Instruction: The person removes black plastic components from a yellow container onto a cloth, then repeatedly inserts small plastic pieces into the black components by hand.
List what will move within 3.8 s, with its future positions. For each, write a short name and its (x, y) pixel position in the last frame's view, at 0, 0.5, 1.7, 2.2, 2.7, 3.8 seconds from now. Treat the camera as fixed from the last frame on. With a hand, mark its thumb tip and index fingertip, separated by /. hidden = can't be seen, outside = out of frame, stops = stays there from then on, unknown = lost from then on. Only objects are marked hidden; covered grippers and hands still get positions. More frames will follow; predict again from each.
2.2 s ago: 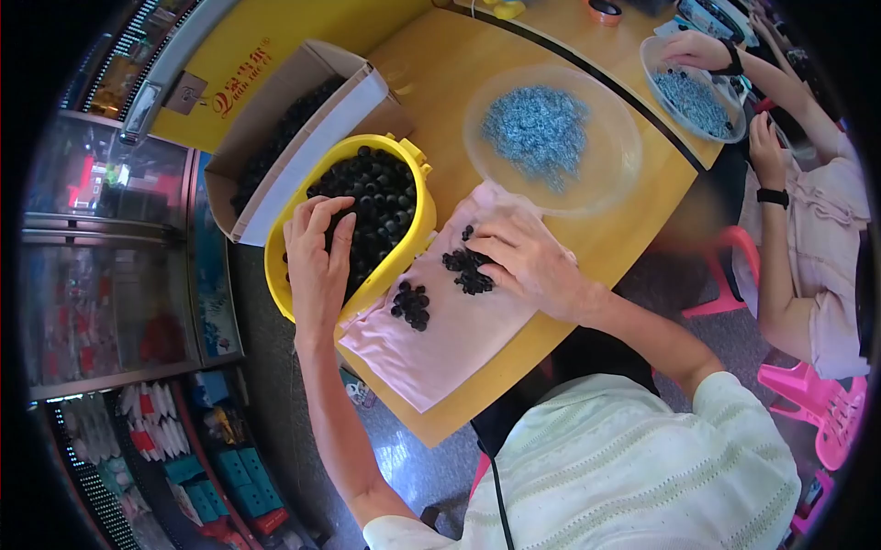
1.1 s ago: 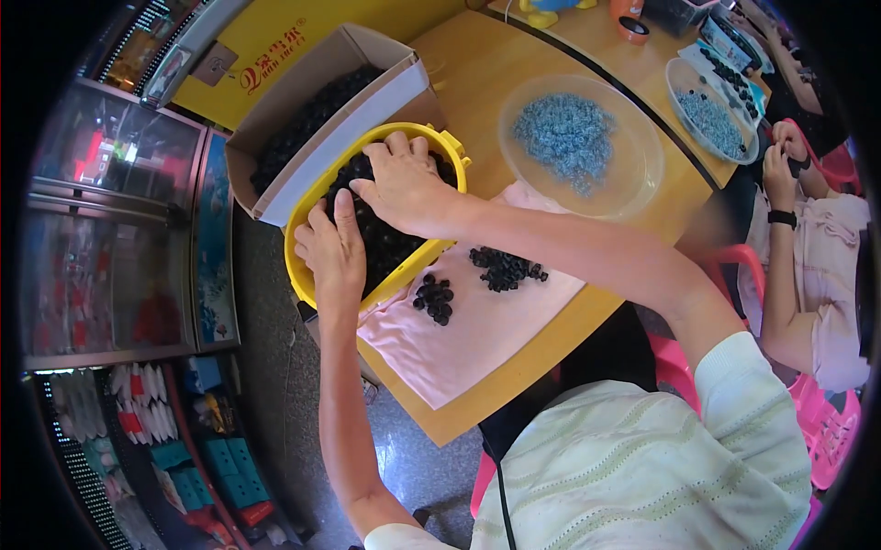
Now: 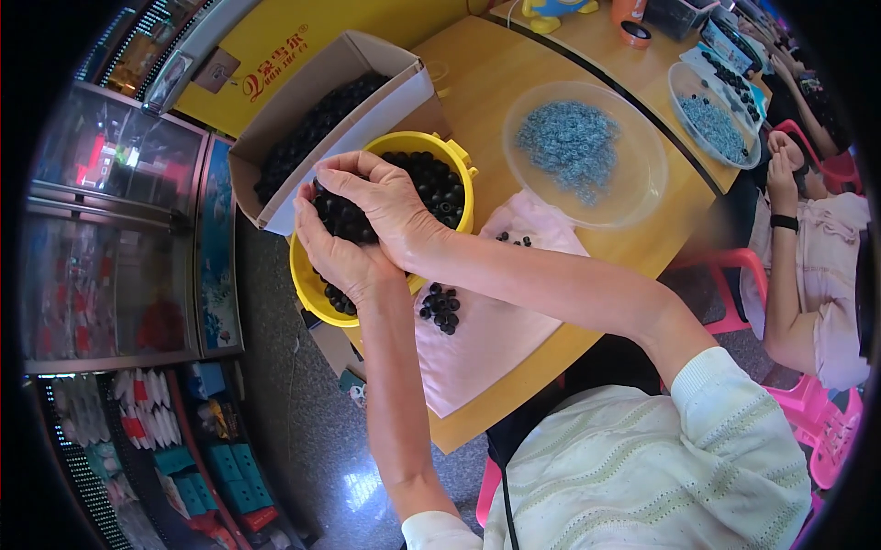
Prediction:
handful of black plastic caps: (344, 216) (344, 340) (434, 354) (439, 349) (445, 347) (453, 328)
left hand: (294, 208)/(310, 183) (307, 326)/(297, 314) (396, 362)/(403, 330) (397, 367)/(400, 333) (395, 375)/(400, 343) (431, 372)/(399, 335)
right hand: (326, 173)/(321, 172) (324, 305)/(311, 300) (437, 332)/(426, 330) (445, 328)/(434, 329) (460, 315)/(445, 315) (511, 366)/(502, 355)

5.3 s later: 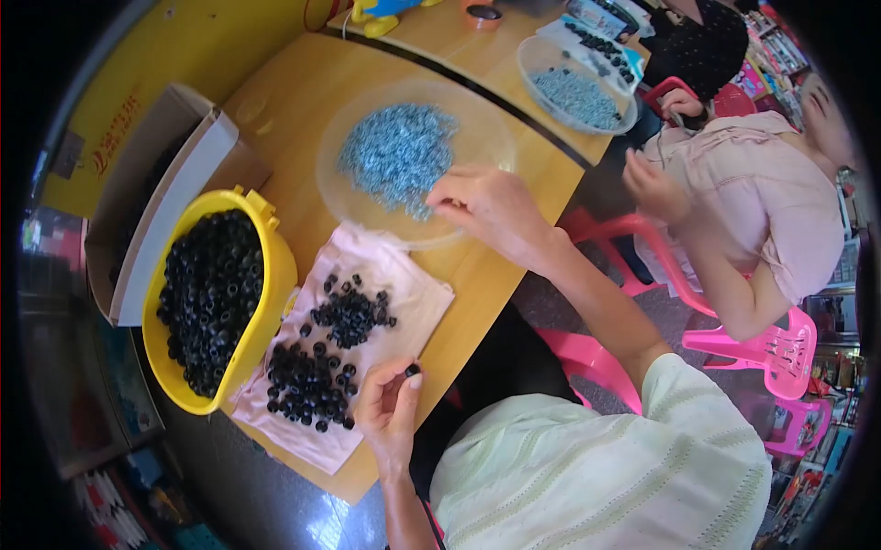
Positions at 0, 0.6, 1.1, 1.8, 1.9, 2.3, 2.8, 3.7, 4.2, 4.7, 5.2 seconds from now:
round black plastic cap: (412, 370) (416, 363) (410, 377) (417, 402) (418, 406) (419, 399) (421, 392) (408, 400) (411, 408) (411, 399) (266, 345)
small black plastic insert: hidden hidden hidden hidden hidden (388, 324) (389, 319) (410, 396) hidden hidden hidden
tiny light blue piece: hidden hidden (439, 281) (423, 405) hidden hidden hidden hidden hidden hidden hidden
left hand: (415, 381)/(405, 366) (418, 373)/(411, 357) (413, 385)/(403, 364) (424, 412)/(407, 395) (424, 413)/(408, 396) (402, 408)/(395, 394) (424, 401)/(416, 387) (408, 410)/(398, 396) (414, 422)/(404, 408) (403, 406)/(408, 392) (264, 347)/(252, 332)
right hand: (442, 209)/(442, 202) (438, 211)/(435, 206) (445, 280)/(438, 269) (439, 407)/(426, 398) (439, 409)/(420, 400) (433, 399)/(401, 391) (408, 317)/(404, 307) (430, 387)/(420, 376) (434, 415)/(413, 404) (423, 405)/(411, 396) (400, 368)/(383, 345)

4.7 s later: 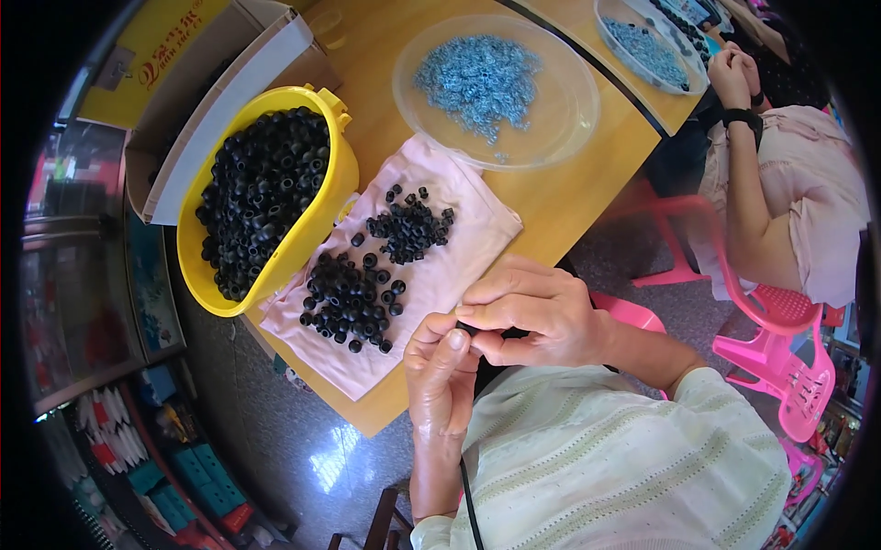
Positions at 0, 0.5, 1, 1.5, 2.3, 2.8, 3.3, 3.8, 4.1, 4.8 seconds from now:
round black plastic cap: (464, 327) (318, 242) hidden hidden hidden hidden hidden hidden hidden hidden
round black plastic cap: hidden hidden hidden (387, 301) (437, 344) (400, 346) (443, 334) (450, 331) (453, 331) (457, 348)
tiny light blue piece: hidden hidden hidden hidden hidden hidden hidden hidden (495, 209) (464, 346)
left hand: (455, 333)/(461, 321) (316, 244)/(305, 227) (172, 167)/(146, 147) (371, 335)/(372, 316) (442, 355)/(426, 341) (402, 351)/(390, 344) (451, 342)/(433, 332) (457, 337)/(437, 328) (461, 342)/(440, 329) (462, 360)/(444, 342)
right hand: (475, 337)/(468, 322) (457, 292)/(444, 265) (390, 266)/(378, 254) (405, 309)/(389, 291) (463, 339)/(459, 332) (459, 280)/(461, 275) (518, 153)/(519, 149) (512, 155)/(505, 150) (508, 217)/(499, 206) (481, 354)/(471, 342)

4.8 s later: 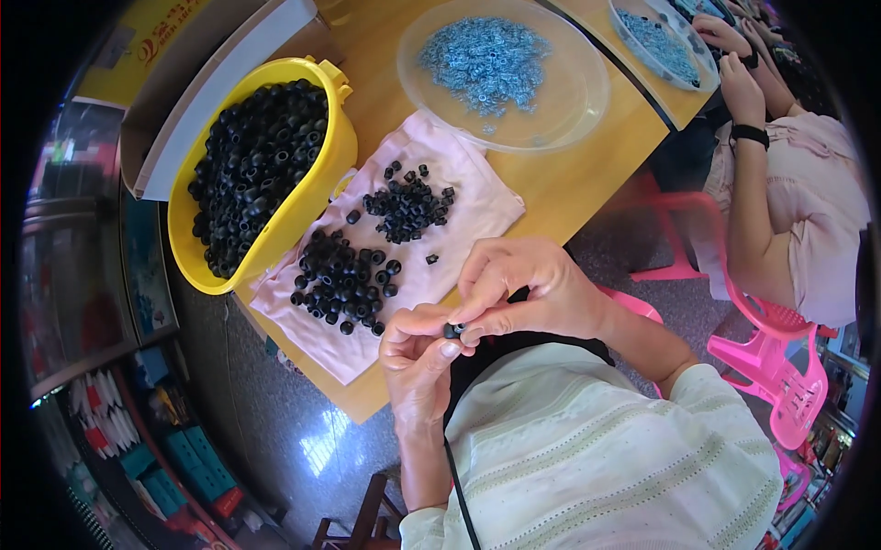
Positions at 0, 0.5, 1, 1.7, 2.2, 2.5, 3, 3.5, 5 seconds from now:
round black plastic cap: (452, 331) (437, 328) (430, 331) (439, 340) (435, 332) (436, 327) (441, 328) (363, 307) hidden
small black plastic insert: (432, 258) (432, 258) (433, 260) (440, 334) (438, 325) hidden hidden hidden hidden
left hand: (457, 344)/(438, 324) (437, 337)/(423, 328) (434, 343)/(421, 324) (441, 353)/(429, 332) (438, 345)/(427, 328) (436, 342)/(427, 326) (435, 339)/(431, 325) (365, 311)/(345, 293) (455, 308)/(446, 293)
right hand: (477, 338)/(467, 325) (462, 278)/(453, 262) (452, 266)/(442, 256) (458, 333)/(452, 326) (460, 328)/(450, 322) (458, 329)/(443, 315) (455, 334)/(452, 323) (431, 302)/(427, 279) (481, 210)/(475, 196)

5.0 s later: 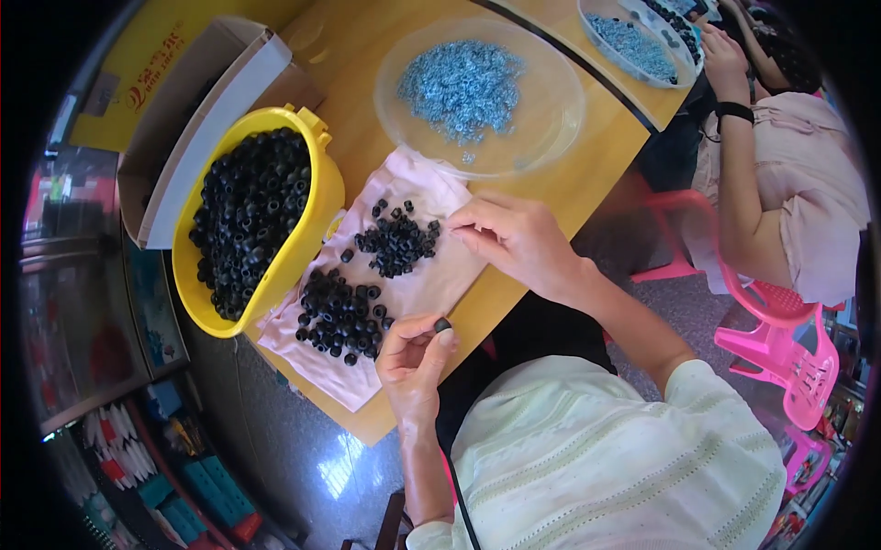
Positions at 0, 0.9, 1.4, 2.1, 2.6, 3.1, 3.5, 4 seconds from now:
round black plastic cap: (442, 326) (443, 314) (441, 330) (455, 343) (459, 321) (461, 314) (460, 315) (442, 326)
small black plastic insert: hidden hidden hidden hidden (406, 208) (398, 212) (420, 219) (449, 319)
tiny light blue piece: hidden hidden (472, 255) (459, 342) hidden hidden hidden hidden
left hand: (449, 335)/(438, 322) (448, 323)/(436, 307) (443, 338)/(429, 325) (458, 352)/(449, 333) (459, 329)/(452, 315) (463, 326)/(455, 307) (461, 324)/(451, 310) (448, 336)/(430, 324)
right hand: (464, 241)/(457, 229) (525, 164)/(523, 160) (490, 252)/(491, 239) (472, 343)/(469, 328) (442, 245)/(443, 239) (421, 212)/(417, 203) (434, 227)/(431, 215) (461, 324)/(453, 303)

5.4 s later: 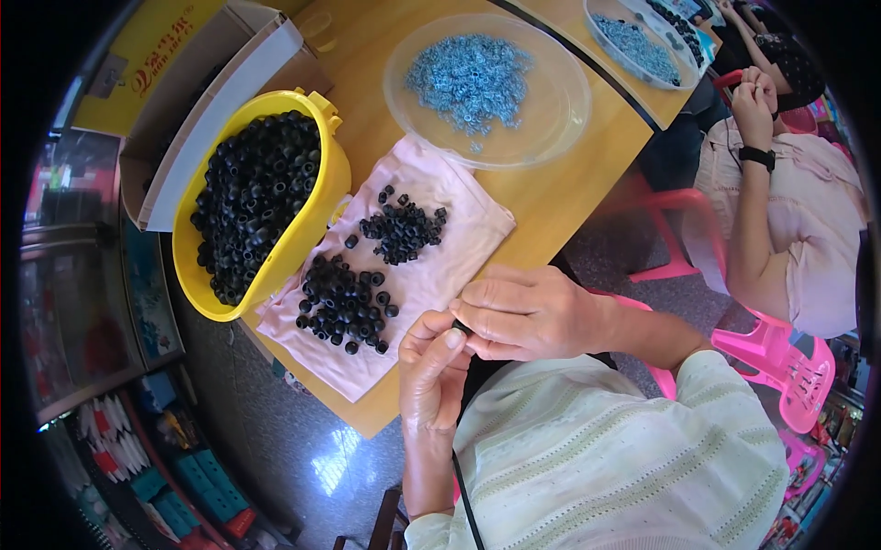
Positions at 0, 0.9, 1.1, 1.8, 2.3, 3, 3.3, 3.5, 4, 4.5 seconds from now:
round black plastic cap: hidden hidden hidden (434, 326) (443, 299) (447, 295) (444, 297) (443, 316) (464, 343) (436, 342)
tiny light blue piece: hidden hidden hidden hidden hidden hidden (515, 131) (496, 246) (472, 342) hidden
left hand: (453, 333)/(452, 322) (132, 154)/(111, 146) (199, 234)/(169, 209) (430, 342)/(408, 314) (445, 311)/(435, 295) (446, 303)/(438, 289) (447, 307)/(435, 292) (448, 325)/(431, 310) (467, 356)/(452, 334) (449, 349)/(437, 330)
right hand: (474, 333)/(476, 322) (394, 298)/(396, 281) (399, 287)/(398, 275) (451, 328)/(434, 322) (492, 234)/(484, 224) (524, 127)/(530, 122) (523, 139)/(528, 132) (511, 244)/(517, 229) (486, 341)/(493, 320) (443, 333)/(456, 324)

